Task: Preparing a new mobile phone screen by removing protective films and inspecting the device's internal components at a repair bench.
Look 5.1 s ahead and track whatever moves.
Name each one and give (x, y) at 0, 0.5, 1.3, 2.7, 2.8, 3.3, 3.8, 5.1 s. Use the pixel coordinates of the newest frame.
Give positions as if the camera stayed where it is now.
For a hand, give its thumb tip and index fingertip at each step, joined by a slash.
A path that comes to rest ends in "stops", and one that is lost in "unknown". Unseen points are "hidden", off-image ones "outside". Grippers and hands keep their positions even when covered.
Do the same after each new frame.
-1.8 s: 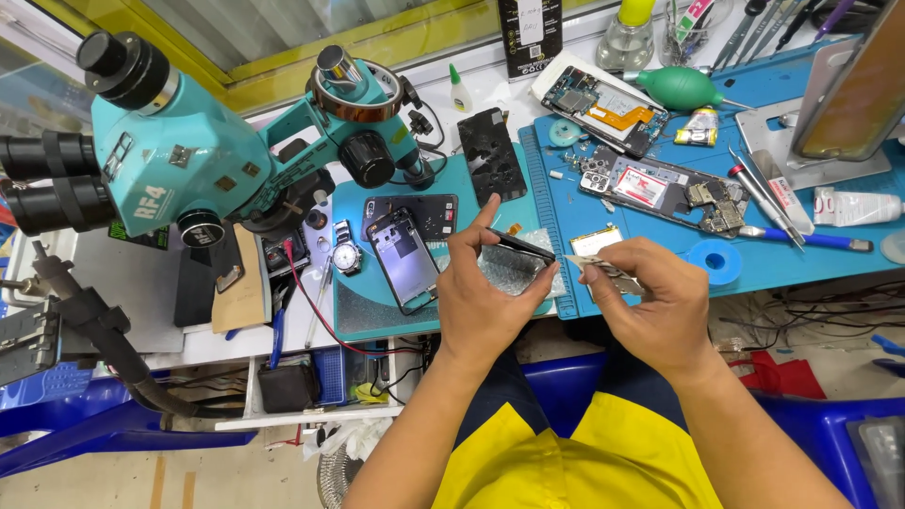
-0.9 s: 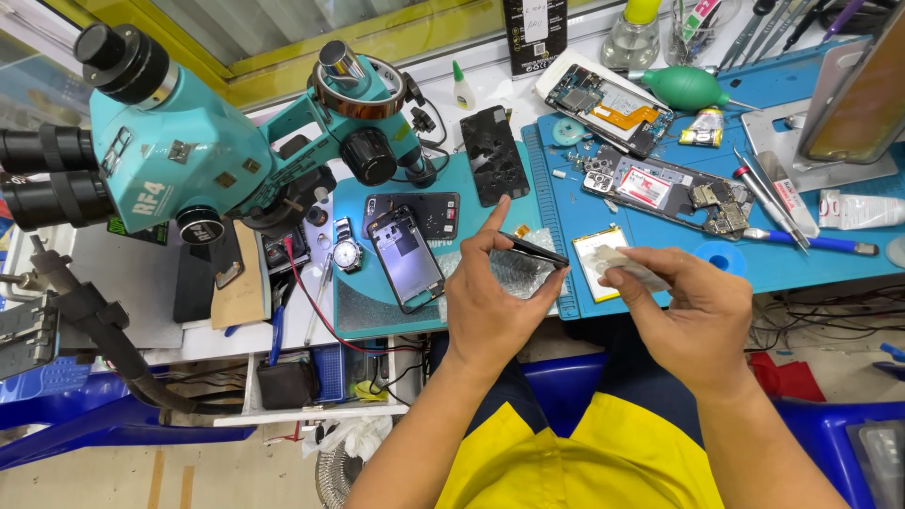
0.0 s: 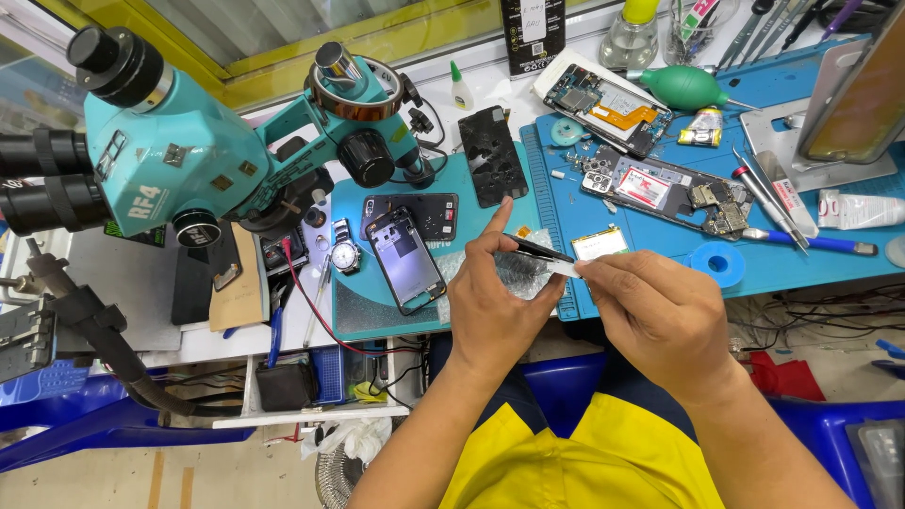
black phone chassis: (536, 250) (523, 239) (518, 229) (518, 228) (521, 229) (507, 256) (509, 265) (520, 235)
phone display panel with orange flex cable: (529, 264) (517, 261) (511, 246) (513, 245) (515, 246) (504, 263) hidden (516, 244)
thin white ACY pry card: (568, 269) (576, 271) (555, 267) hidden hidden (545, 284) (546, 288) (553, 270)
left hand: (560, 272)/(512, 252) (550, 273)/(481, 206) (554, 241)/(518, 201) (554, 239)/(521, 206) (554, 241)/(521, 207) (540, 272)/(497, 237) (528, 298)/(488, 268) (547, 255)/(518, 228)
right hand: (584, 267)/(574, 274) (561, 267)/(558, 269) (545, 266)/(547, 270) (549, 275)/(544, 278) (550, 276)/(544, 281) (540, 286)/(540, 291) (547, 289)/(542, 288) (550, 279)/(547, 283)

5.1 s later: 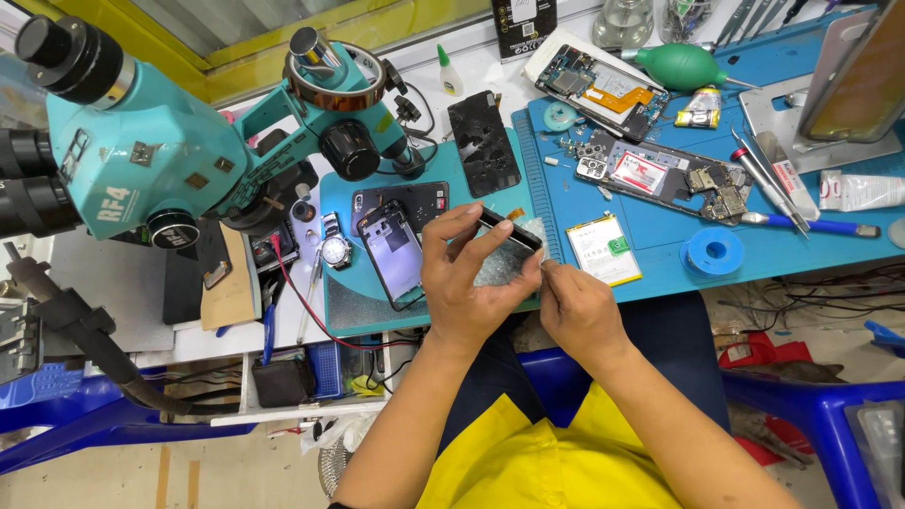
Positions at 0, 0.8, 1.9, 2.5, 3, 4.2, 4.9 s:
black phone chassis: (509, 230) (511, 240) (512, 246) (507, 251) (496, 254) (558, 252) (531, 245)
phone display panel with orange flex cable: (505, 239) (508, 249) (509, 258) (501, 271) (492, 277) hidden (545, 287)
thin white ACY pry card: (544, 264) (551, 276) (548, 276) (588, 243) (594, 257) stops
left hand: (538, 249)/(507, 223) (530, 261)/(505, 233) (526, 268)/(506, 239) (516, 287)/(497, 248) (529, 271)/(486, 253) (533, 325)/(432, 249) (503, 304)/(414, 236)
right hand: (544, 272)/(540, 277) (551, 278)/(549, 281) (549, 277)/(549, 282) (613, 252)/(592, 225) (531, 312)/(515, 304) (563, 293)/(595, 223) (554, 286)/(584, 197)

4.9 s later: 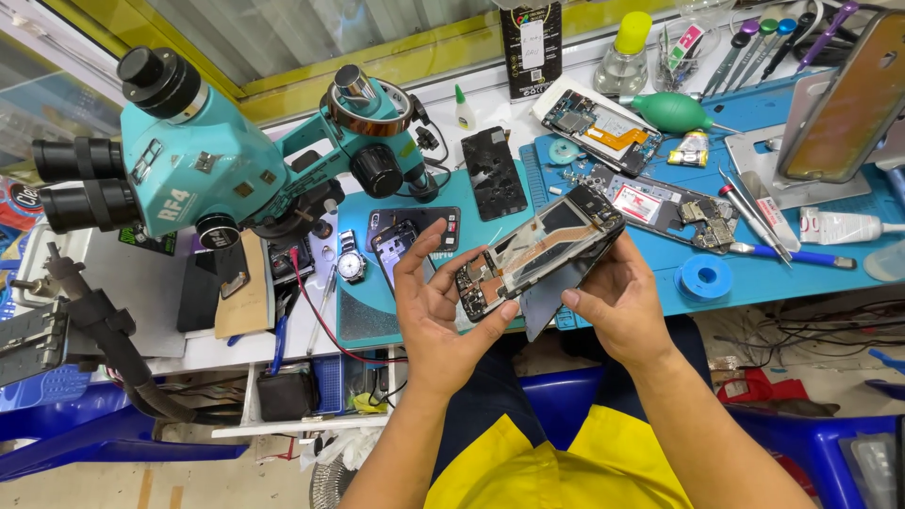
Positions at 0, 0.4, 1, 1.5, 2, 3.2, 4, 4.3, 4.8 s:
black phone chassis: (539, 254) (540, 251) (527, 242) (489, 243) (476, 257) (516, 264) (452, 292) stops
phone display panel with orange flex cable: (550, 296) (560, 289) (568, 260) (553, 254) (545, 255) (662, 219) (567, 234) (550, 240) (524, 259)
left hand: (514, 304)/(436, 240) (513, 311)/(446, 239) (508, 311)/(457, 212) (493, 309)/(458, 214) (510, 295)/(470, 232) (531, 302)/(481, 236) (522, 292)/(523, 245) (514, 282)/(504, 259) (514, 276)/(500, 266)
right hand: (558, 294)/(585, 216) (560, 290)/(589, 205) (566, 284)/(601, 196) (540, 295)/(585, 183) (541, 298)/(578, 190) (723, 216)/(638, 172) (605, 190)/(539, 200) (582, 189)/(537, 210) (557, 215)/(523, 241)

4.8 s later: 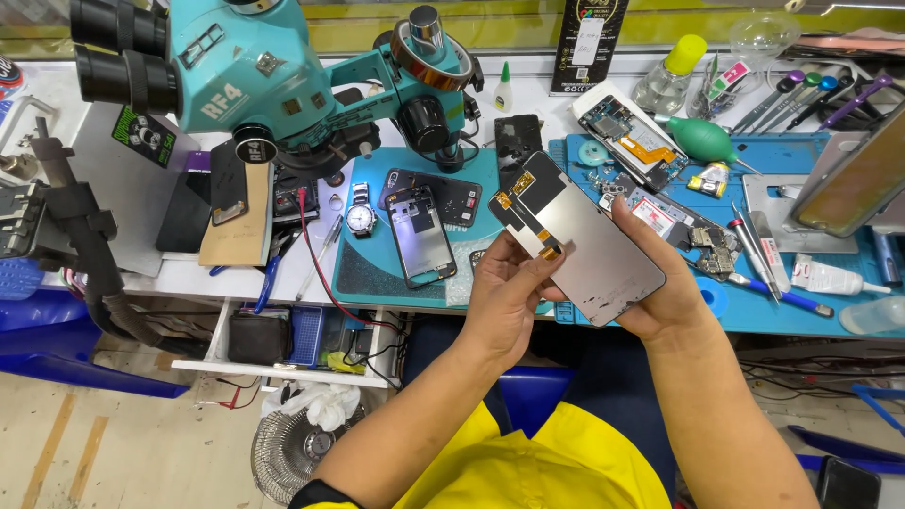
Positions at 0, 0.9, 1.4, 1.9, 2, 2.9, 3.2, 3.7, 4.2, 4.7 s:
black phone chassis: (479, 262) (479, 262) (479, 262) (500, 261) (504, 260) (539, 259) (540, 257) (535, 246) (542, 252) (580, 268)
phone display panel with orange flex cable: (577, 240) (551, 243) (558, 265) (535, 254) (535, 248) (652, 132) (646, 141) stops
left hand: (565, 254)/(549, 243) (539, 257)/(529, 245) (549, 275)/(540, 262) (536, 265)/(518, 266) (542, 262)/(523, 256) (543, 306)/(529, 230) (532, 296)/(522, 210) (522, 280)/(504, 185) (536, 313)/(480, 171) (488, 256)/(543, 210)
right hand: (619, 203)/(575, 223) (580, 219)/(577, 225) (585, 214)/(574, 224) (541, 321)/(586, 208) (549, 304)/(586, 204) (634, 162)/(700, 99) (631, 172)/(684, 118) (596, 184)/(636, 116) (557, 288)/(578, 246) (654, 265)/(543, 270)

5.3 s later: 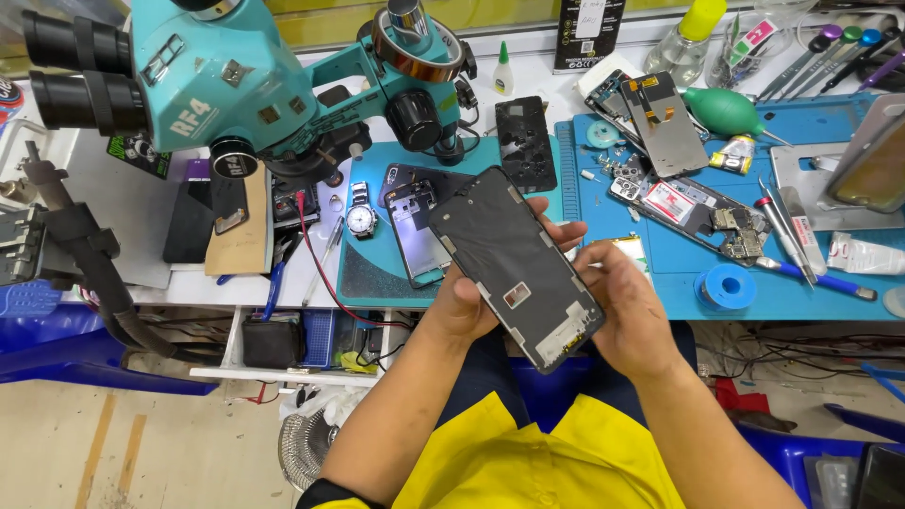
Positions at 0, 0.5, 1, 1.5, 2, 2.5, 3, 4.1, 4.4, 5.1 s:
black phone chassis: (515, 269) (500, 248) (553, 275) (568, 255) (560, 255) (533, 255) stops
blue corded rotary glue remover: hidden hidden hidden hidden hidden hidden (335, 354) (691, 299) (681, 294) (635, 281)
left hand: (451, 307)/(543, 202) (457, 282)/(510, 183) (537, 318)/(533, 242) (368, 368)/(354, 366) (353, 324)/(348, 334) (358, 334)/(359, 343) (326, 344)/(310, 369) (518, 360)/(507, 400) (522, 340)/(525, 367) (323, 353)/(321, 355)
right hand: (630, 269)/(577, 269) (581, 334)/(559, 272) (542, 341)/(561, 258) (548, 313)/(577, 231) (543, 313)/(573, 228) (531, 305)/(553, 232) (570, 287)/(585, 327) (771, 265)/(679, 239) (739, 260)/(668, 230) (660, 292)/(636, 233)

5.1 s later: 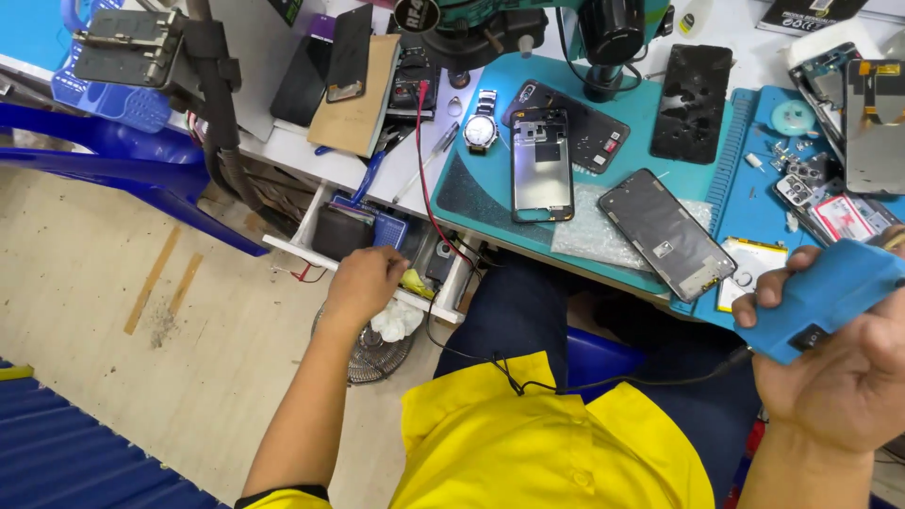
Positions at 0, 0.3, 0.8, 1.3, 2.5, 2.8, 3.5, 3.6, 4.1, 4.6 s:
black phone chassis: (666, 235) (666, 235) (660, 238) (671, 223) (594, 233) (600, 241) (610, 242) (613, 243) (621, 259) (613, 266)
blue corded rotary glue remover: (820, 300) (824, 315) (745, 278) (735, 276) (727, 348) (720, 351) (727, 346) (719, 344) (724, 337) (720, 337)
left hand: (405, 262)/(400, 264) (471, 291)/(463, 302) (629, 352)/(632, 342) (601, 306)/(601, 287) (712, 322)/(670, 157) (718, 329)/(683, 159) (726, 331)/(693, 160) (742, 332)/(694, 167) (728, 317)/(706, 184) (668, 249)/(695, 192)
right hand: (863, 322)/(840, 247) (881, 308)/(862, 236) (662, 298)/(753, 246) (680, 288)/(760, 243) (703, 347)/(735, 301) (690, 348)/(731, 300) (698, 342)/(744, 297) (691, 341)/(736, 296) (691, 335)/(742, 292) (685, 336)/(741, 291)

